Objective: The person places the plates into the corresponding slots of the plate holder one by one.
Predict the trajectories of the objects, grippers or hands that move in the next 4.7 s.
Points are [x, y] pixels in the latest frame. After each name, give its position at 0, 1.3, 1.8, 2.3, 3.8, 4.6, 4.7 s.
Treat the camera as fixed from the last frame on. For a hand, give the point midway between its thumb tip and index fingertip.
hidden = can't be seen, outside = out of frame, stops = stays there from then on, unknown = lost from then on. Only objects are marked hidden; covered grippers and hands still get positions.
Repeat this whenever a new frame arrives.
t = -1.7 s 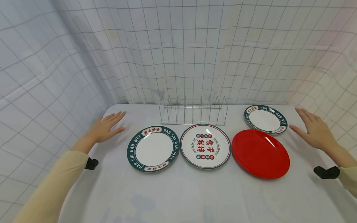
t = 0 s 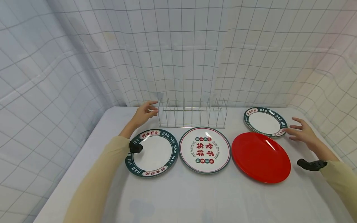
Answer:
white plate with dark green lettered rim: [266, 122] [265, 122] [266, 121] [266, 121] [271, 116] [260, 111] [258, 111]
right hand: [282, 123] [275, 123] [275, 124] [271, 122] [281, 114] [271, 107] [269, 107]

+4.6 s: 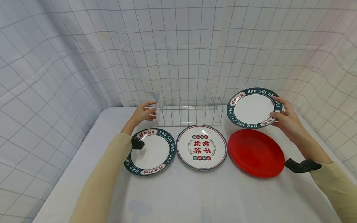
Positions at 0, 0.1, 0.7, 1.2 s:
white plate with dark green lettered rim: [254, 108] [252, 108] [229, 109] [210, 106]
right hand: [265, 104] [262, 104] [239, 103] [220, 99]

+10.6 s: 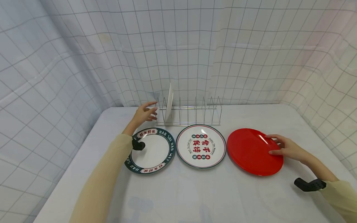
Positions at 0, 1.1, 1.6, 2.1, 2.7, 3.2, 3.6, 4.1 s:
red plate: [255, 152] [257, 154] [257, 152] [257, 150] [259, 141] [249, 127] [234, 121] [218, 114]
right hand: [261, 144] [263, 148] [265, 142] [268, 139] [271, 131] [261, 119] [245, 112] [228, 106]

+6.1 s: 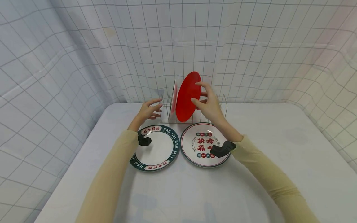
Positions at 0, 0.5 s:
right hand: [189, 92] [180, 88]

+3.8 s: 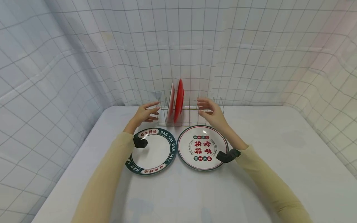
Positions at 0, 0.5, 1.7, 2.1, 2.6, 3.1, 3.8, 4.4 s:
right hand: [193, 106] [207, 118] [216, 139] [212, 140] [211, 141] [212, 143] [215, 145] [216, 137]

